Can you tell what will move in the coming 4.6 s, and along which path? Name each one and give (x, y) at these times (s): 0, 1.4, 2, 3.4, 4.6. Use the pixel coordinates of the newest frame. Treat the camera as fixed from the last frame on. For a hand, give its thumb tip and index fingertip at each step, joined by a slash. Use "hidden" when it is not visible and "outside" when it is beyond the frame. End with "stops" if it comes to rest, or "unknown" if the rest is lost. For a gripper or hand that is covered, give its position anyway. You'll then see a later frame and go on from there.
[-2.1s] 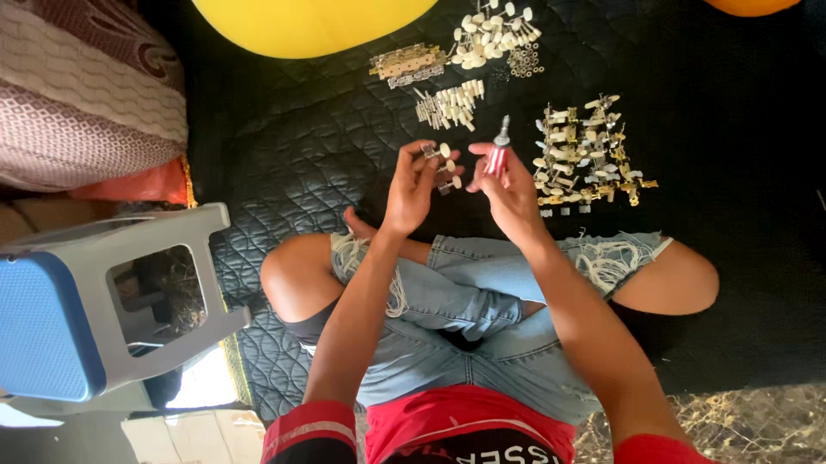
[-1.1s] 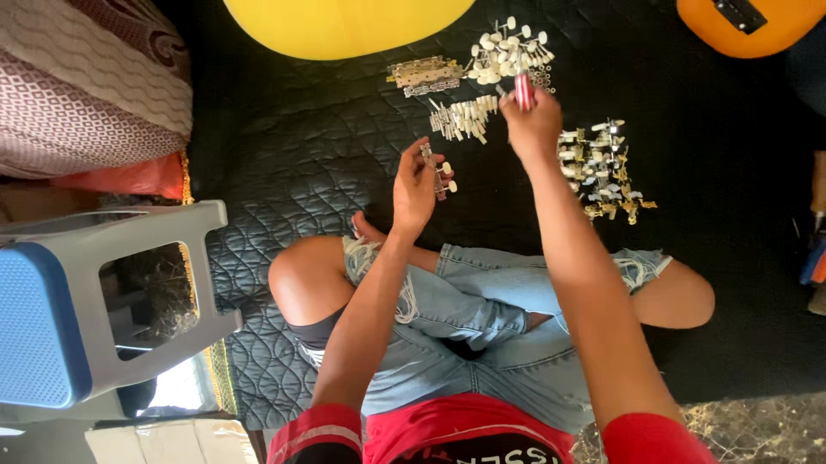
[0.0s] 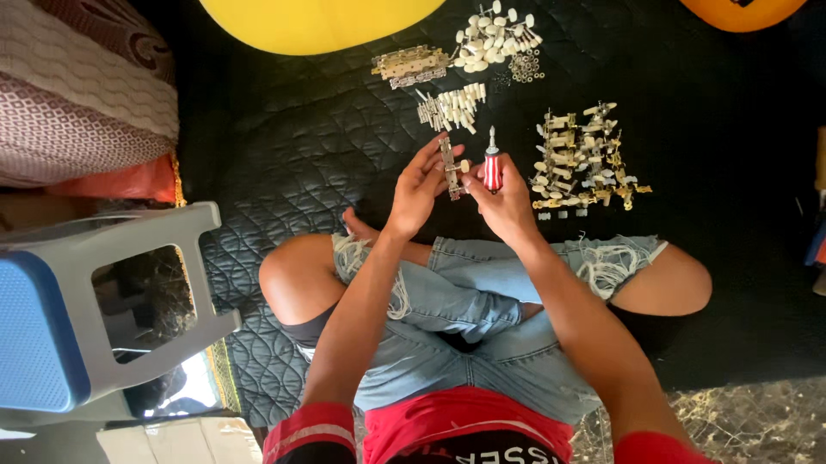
red and white stubby screwdriver: (492, 165) (492, 161) (455, 189) (472, 169) (507, 122)
metal guitar tuner plate: (450, 168) (454, 157) (434, 149) (443, 154) (412, 144)
tuning peg with white knob: (463, 165) (464, 171) hidden (450, 169) (485, 129)
tuning peg with white knob: (465, 188) (455, 189) hidden (450, 184) (425, 171)
left hand: (440, 165)/(444, 134) (453, 168)/(459, 152) (434, 161)/(439, 146) (440, 165)/(446, 153) (410, 155)/(412, 141)
right hand: (466, 182)/(479, 178) (466, 175)/(482, 169) (446, 193)/(442, 203) (468, 188)/(475, 170) (490, 135)/(495, 124)

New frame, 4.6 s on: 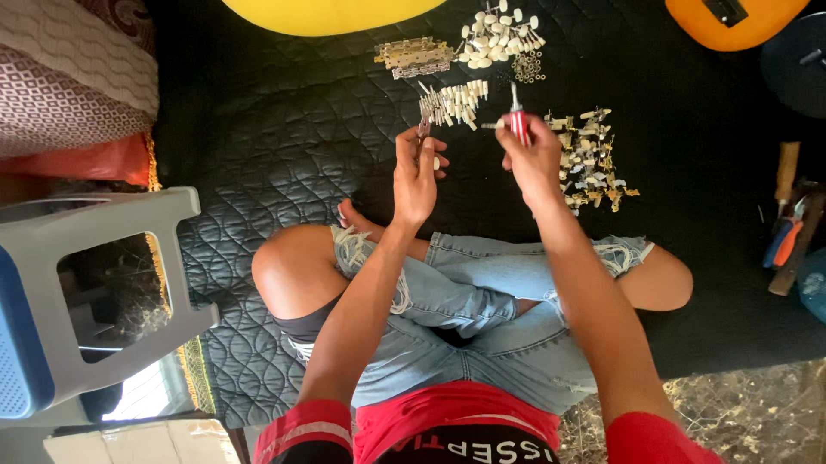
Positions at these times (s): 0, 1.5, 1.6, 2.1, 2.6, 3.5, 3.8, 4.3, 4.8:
red and white stubby screwdriver: (518, 120) (496, 170) (497, 168) (494, 167) (488, 171) (501, 158) (507, 154) (510, 112) (501, 88)
metal guitar tuner plate: (425, 135) (437, 144) (443, 140) (460, 151) (453, 154) (422, 142) stops
tuning peg with white knob: (436, 164) (456, 162) (460, 167) (474, 177) (469, 177) (480, 168) (484, 154) (490, 116) hidden
left hand: (423, 147)/(424, 133) (434, 151)/(435, 136) (443, 154)/(443, 135) (463, 163)/(464, 154) (457, 162)/(457, 160) (430, 144)/(424, 142) (430, 144)/(425, 143) (427, 148)/(417, 133) (427, 149)/(417, 133)
right hand: (500, 131)/(505, 121) (478, 181)/(480, 170) (478, 175)/(480, 165) (476, 182)/(480, 169) (473, 188)/(472, 174) (486, 170)/(486, 160) (491, 164)/(492, 154) (494, 121)/(496, 122) (486, 98)/(487, 89)

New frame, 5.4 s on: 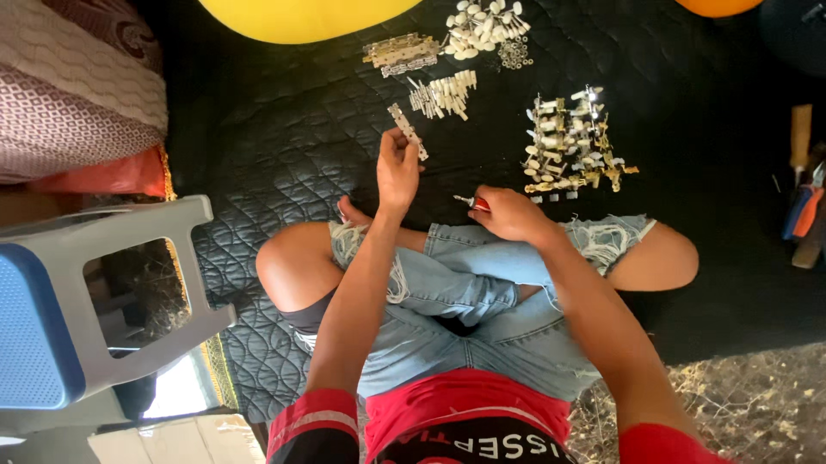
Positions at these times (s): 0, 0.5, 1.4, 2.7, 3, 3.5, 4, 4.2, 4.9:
red and white stubby screwdriver: (478, 202) (470, 198) (465, 189) (463, 187) (465, 188) (477, 175) (571, 163) (555, 165) (599, 143)
metal guitar tuner plate: (408, 131) (408, 132) (396, 113) hidden hidden hidden hidden hidden hidden
guitar tuner strip with three white knobs: (533, 157) (533, 157) (533, 157) (533, 157) (533, 157) (533, 157) (533, 157) (533, 157) (551, 150)
left hand: (412, 146)/(407, 133) (410, 152)/(401, 132) (394, 131)/(392, 121) (423, 145)/(433, 111) (465, 218)/(467, 192) (439, 194)/(440, 177) (439, 189)/(439, 175) (443, 191)/(441, 178) (444, 180)/(449, 169)
right hand: (472, 216)/(481, 209) (472, 211)/(475, 201) (461, 214)/(473, 187) (461, 214)/(470, 186) (461, 213)/(470, 188) (476, 187)/(485, 181) (562, 174)/(577, 176) (538, 189)/(556, 177) (575, 153)/(572, 146)

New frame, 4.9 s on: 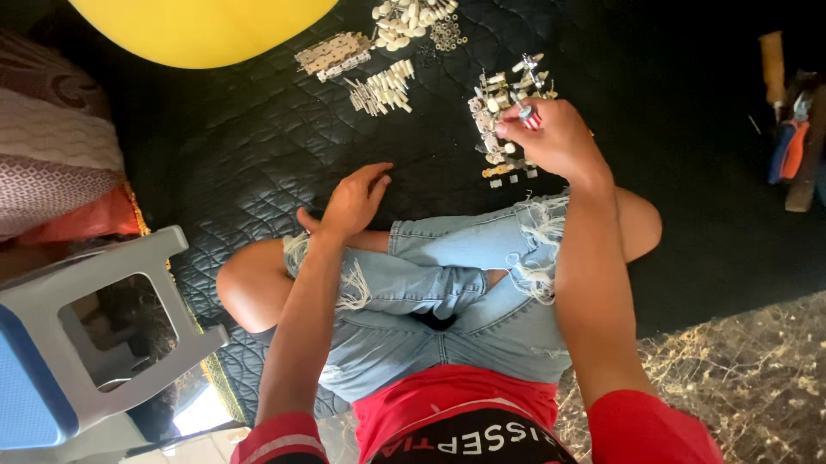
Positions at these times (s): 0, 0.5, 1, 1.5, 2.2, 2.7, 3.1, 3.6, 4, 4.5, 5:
red and white stubby screwdriver: (528, 115) (476, 128) (442, 142) (437, 145) (442, 138) (435, 142) (435, 141) (433, 145) (431, 148) (431, 148) (439, 139)
guitar tuner strip with three white knobs: (485, 129) (429, 146) (405, 163) (404, 164) (401, 154) (395, 155) (395, 154) (387, 148) (388, 150) (385, 146) (398, 155)
left hand: (386, 176)/(392, 164) (387, 162)/(386, 137) (382, 157)/(386, 144) (379, 156)/(385, 149) (383, 158)/(390, 143) (393, 162)/(389, 146) (388, 162)/(387, 146) (379, 156)/(379, 139) (381, 157)/(379, 141) (375, 155)/(373, 139) (389, 163)/(387, 145)
right hand: (505, 129)/(502, 123) (445, 147)/(443, 140) (419, 160)/(416, 151) (418, 160)/(414, 152) (411, 156)/(412, 148) (406, 159)/(410, 151) (406, 158)/(408, 150) (410, 164)/(411, 154) (409, 161)/(410, 164) (408, 168)/(408, 158) (413, 152)/(413, 144)

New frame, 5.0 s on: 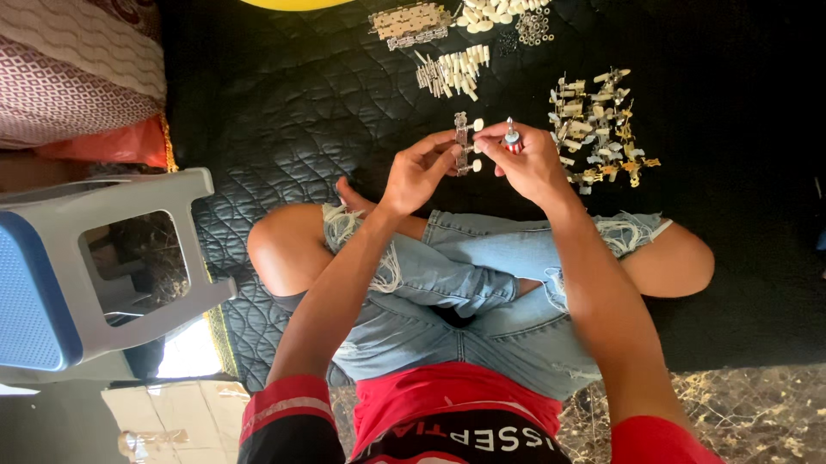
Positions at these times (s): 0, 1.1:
red and white stubby screwdriver: (512, 138) (492, 125)
guitar tuner strip with three white knobs: (462, 144) (439, 154)
left hand: (454, 152)/(455, 133) (427, 128)/(436, 129)
right hand: (482, 145)/(483, 137) (490, 150)/(489, 118)

